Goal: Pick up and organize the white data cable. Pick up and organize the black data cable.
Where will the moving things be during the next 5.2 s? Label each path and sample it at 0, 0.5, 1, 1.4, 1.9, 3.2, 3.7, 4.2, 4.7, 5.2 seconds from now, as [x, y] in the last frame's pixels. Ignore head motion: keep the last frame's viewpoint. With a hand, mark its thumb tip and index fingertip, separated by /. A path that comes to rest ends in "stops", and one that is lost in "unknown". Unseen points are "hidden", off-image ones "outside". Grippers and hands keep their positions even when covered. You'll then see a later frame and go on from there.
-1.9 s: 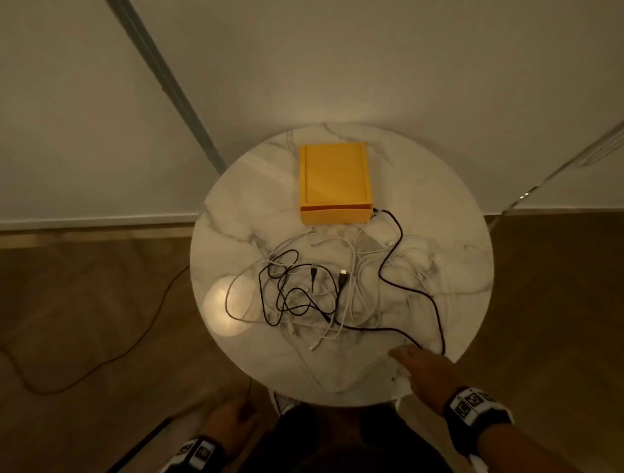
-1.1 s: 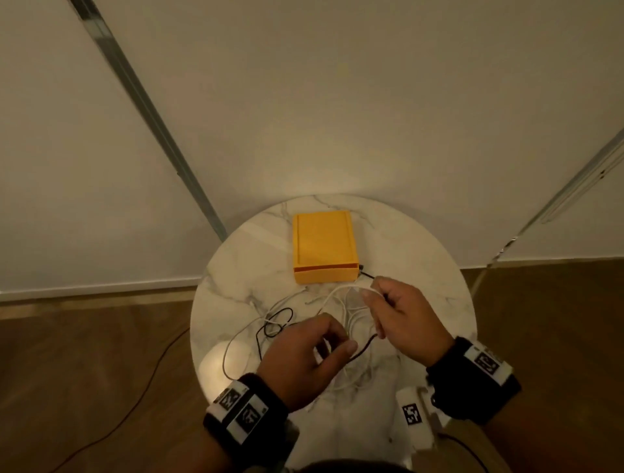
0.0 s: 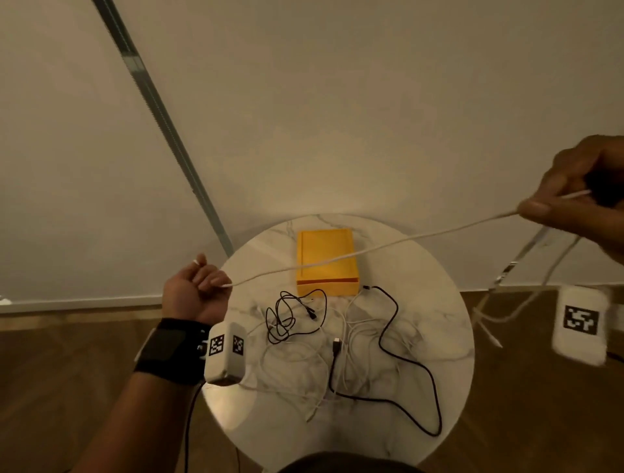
bunch of white data cables: [409, 238] [326, 287] [319, 267] [318, 253] [302, 324] [228, 312] [241, 328] [235, 346] [246, 346] [277, 252]
thick black data cable: [424, 375] [424, 375] [424, 375] [424, 375] [424, 375] [424, 375] [400, 403] [388, 400] [412, 401] [275, 267]
left hand: [207, 256]/[201, 258] [212, 242]/[228, 265] [307, 257]/[307, 280] [279, 234]/[286, 253] [272, 232]/[289, 256] [177, 225]/[197, 254] [198, 241]/[218, 274] [194, 272]/[213, 309] [217, 259]/[233, 281] [275, 224]/[310, 229]
right hand: [530, 197]/[544, 194] [350, 266]/[362, 269] [322, 262]/[335, 264] [354, 234]/[367, 238] [303, 351]/[329, 359] [373, 291]/[387, 277] [366, 343]/[378, 321] [355, 312]/[356, 312] [357, 264]/[359, 279] [281, 256]/[269, 231]

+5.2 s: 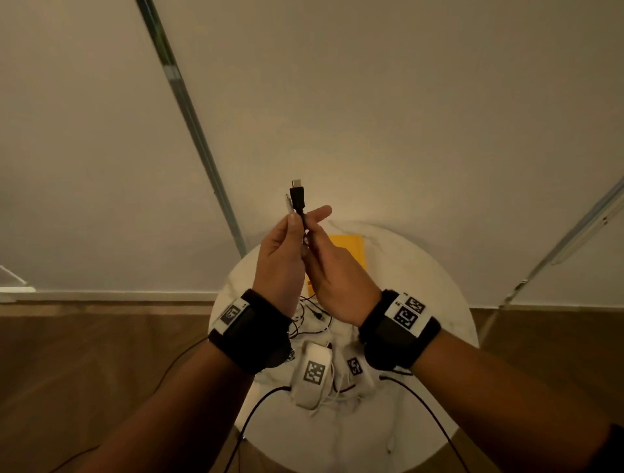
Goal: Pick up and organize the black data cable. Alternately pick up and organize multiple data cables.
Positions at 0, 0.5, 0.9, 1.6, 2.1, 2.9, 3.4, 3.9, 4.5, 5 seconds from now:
bunch of white data cables: [295, 244] [317, 278] [330, 265] [309, 256] [269, 267] [261, 285] [260, 327] [308, 314] [327, 255] [313, 285]
thick black data cable: [306, 234] [325, 292] [331, 319] [315, 257] [281, 252] [272, 252] [290, 239] [408, 292] hidden hidden
left hand: [295, 218]/[326, 224] [266, 202]/[266, 228] [320, 267]/[302, 269] [188, 228]/[186, 233] [199, 241]/[194, 249] [238, 282]/[231, 297] [243, 255]/[247, 264] [300, 252]/[310, 269] [329, 227]/[353, 246] [264, 190]/[281, 214]
right hand: [299, 247]/[290, 224] [366, 270]/[384, 284] [355, 270]/[367, 272] [421, 280]/[442, 292] [410, 330]/[419, 321] [344, 304]/[356, 305] [364, 297]/[366, 305] [397, 265]/[400, 257] [337, 262]/[348, 253] [324, 292]/[356, 301]

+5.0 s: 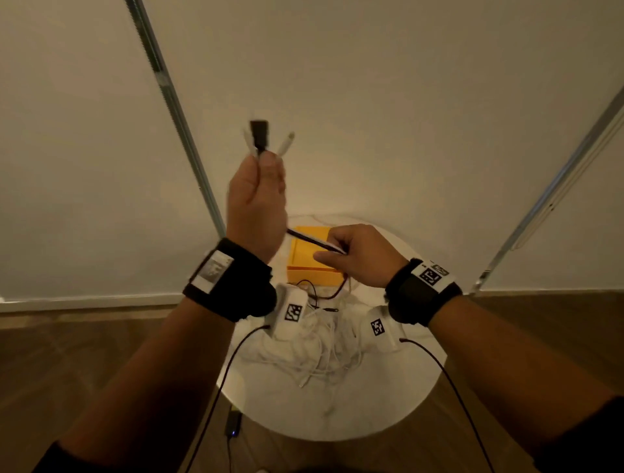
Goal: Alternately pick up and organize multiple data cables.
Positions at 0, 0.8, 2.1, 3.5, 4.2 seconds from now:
bunch of white data cables: [307, 240] [326, 225] [260, 257] [283, 255] [354, 203]
thick black data cable: [310, 239] [330, 216] [276, 247] [313, 230] [363, 208]
left hand: [266, 155]/[281, 173] [314, 231]/[306, 232] [202, 165]/[175, 191] [291, 144]/[300, 183] [346, 105]/[351, 141]
right hand: [315, 252]/[342, 258] [338, 241]/[353, 240] [352, 287]/[365, 280] [377, 260]/[382, 264] [342, 153]/[348, 144]

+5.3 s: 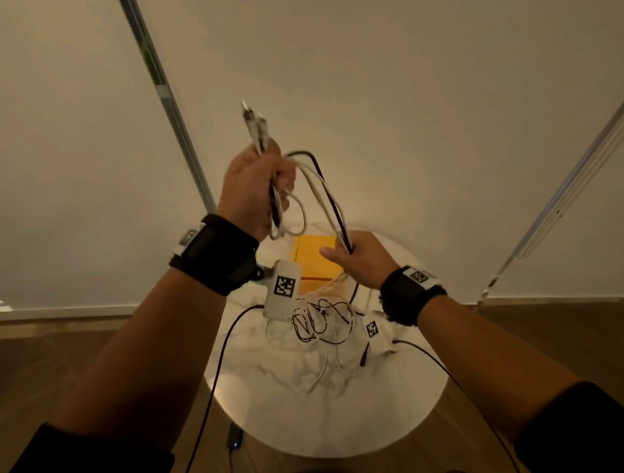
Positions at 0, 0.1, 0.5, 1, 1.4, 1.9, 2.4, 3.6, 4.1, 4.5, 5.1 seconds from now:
bunch of white data cables: [312, 185] [300, 178] [286, 173] [282, 165] [311, 158] [308, 173] [273, 271] [289, 238] [304, 268] [281, 283] [260, 291]
thick black data cable: [320, 176] [306, 168] [288, 153] [285, 161] [317, 158] [344, 147] [284, 221] [294, 226] [304, 262] [295, 253] [272, 239]
left hand: [288, 170]/[274, 167] [265, 143]/[250, 143] [230, 103]/[221, 125] [224, 79]/[211, 96] [278, 123]/[263, 132] [273, 135]/[271, 142] [227, 214]/[221, 226] [268, 224]/[254, 238] [304, 268]/[294, 273] [271, 211]/[277, 229] [227, 217]/[220, 247]
right hand: [322, 250]/[348, 257] [330, 262]/[353, 270] [344, 296]/[352, 300] [365, 330]/[378, 312] [304, 276]/[325, 221] [321, 258]/[343, 265] [337, 274]/[350, 275] [361, 317]/[375, 320] [337, 269]/[347, 233] [352, 254]/[369, 263] [357, 267]/[372, 264]

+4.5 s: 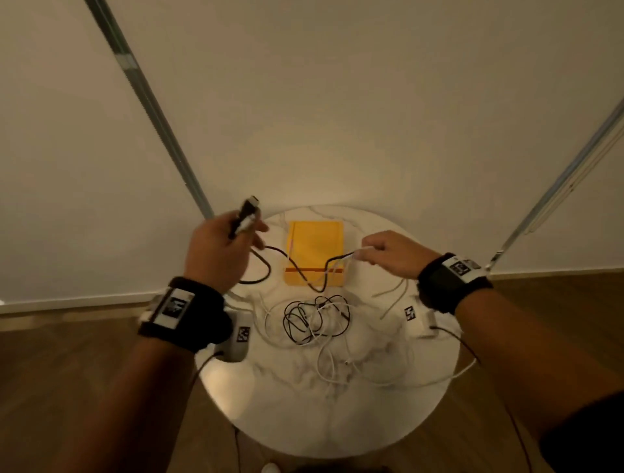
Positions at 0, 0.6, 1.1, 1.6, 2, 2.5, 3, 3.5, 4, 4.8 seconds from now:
bunch of white data cables: [273, 293] [251, 297] [256, 301] [258, 306] [258, 311] [262, 315] [307, 297] [312, 288] [271, 256] [296, 209]
thick black data cable: [288, 257] [262, 238] [264, 267] [270, 270] [269, 275] [276, 278] [314, 295] [323, 287] [284, 259] [309, 214]
left hand: [256, 212]/[264, 233] [202, 225]/[198, 259] [208, 222]/[203, 252] [221, 226]/[212, 256] [217, 234]/[212, 266] [233, 233]/[224, 271] [303, 237]/[327, 265] [289, 202]/[290, 250] [193, 106]/[205, 188] [288, 206]/[291, 241]
right hand: [353, 252]/[372, 262] [358, 259]/[373, 255] [411, 319]/[426, 301] [440, 348]/[452, 329] [451, 356]/[464, 341] [452, 321]/[444, 325] [358, 255]/[353, 280] [332, 311]/[346, 330] [291, 276]/[318, 283] [301, 229]/[330, 239]

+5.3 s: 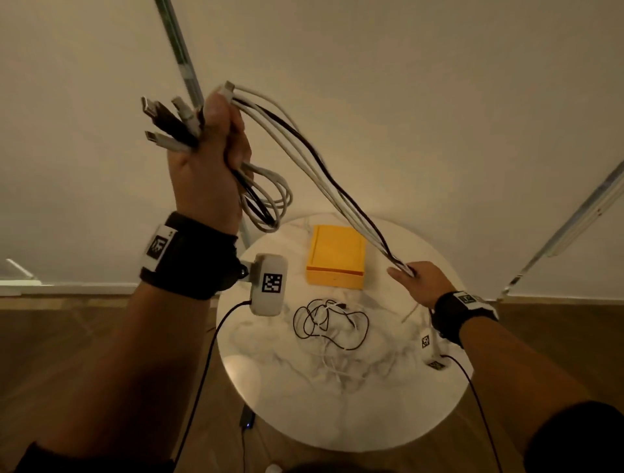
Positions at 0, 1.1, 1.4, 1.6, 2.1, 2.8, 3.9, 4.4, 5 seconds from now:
bunch of white data cables: [302, 166] [290, 250] [294, 267] [284, 278] [285, 261] [287, 234] [326, 197] [289, 130] [286, 180]
thick black data cable: [312, 156] [302, 248] [302, 268] [293, 266] [305, 242] [316, 216] [331, 183] [301, 127] [289, 182]
left hand: [217, 96]/[239, 125] [270, 243]/[275, 254] [282, 256]/[281, 268] [268, 254]/[259, 265] [282, 191]/[282, 216] [254, 131]/[286, 166] [341, 208]/[305, 210] [260, 115]/[276, 129] [249, 189]/[237, 214]
right hand: [389, 270]/[412, 286] [406, 308]/[411, 287] [389, 374]/[378, 362] [406, 396]/[394, 376] [382, 232]/[388, 230] [322, 90]/[332, 84] [338, 190]/[350, 187] [339, 234]/[363, 242] [348, 250]/[365, 256]

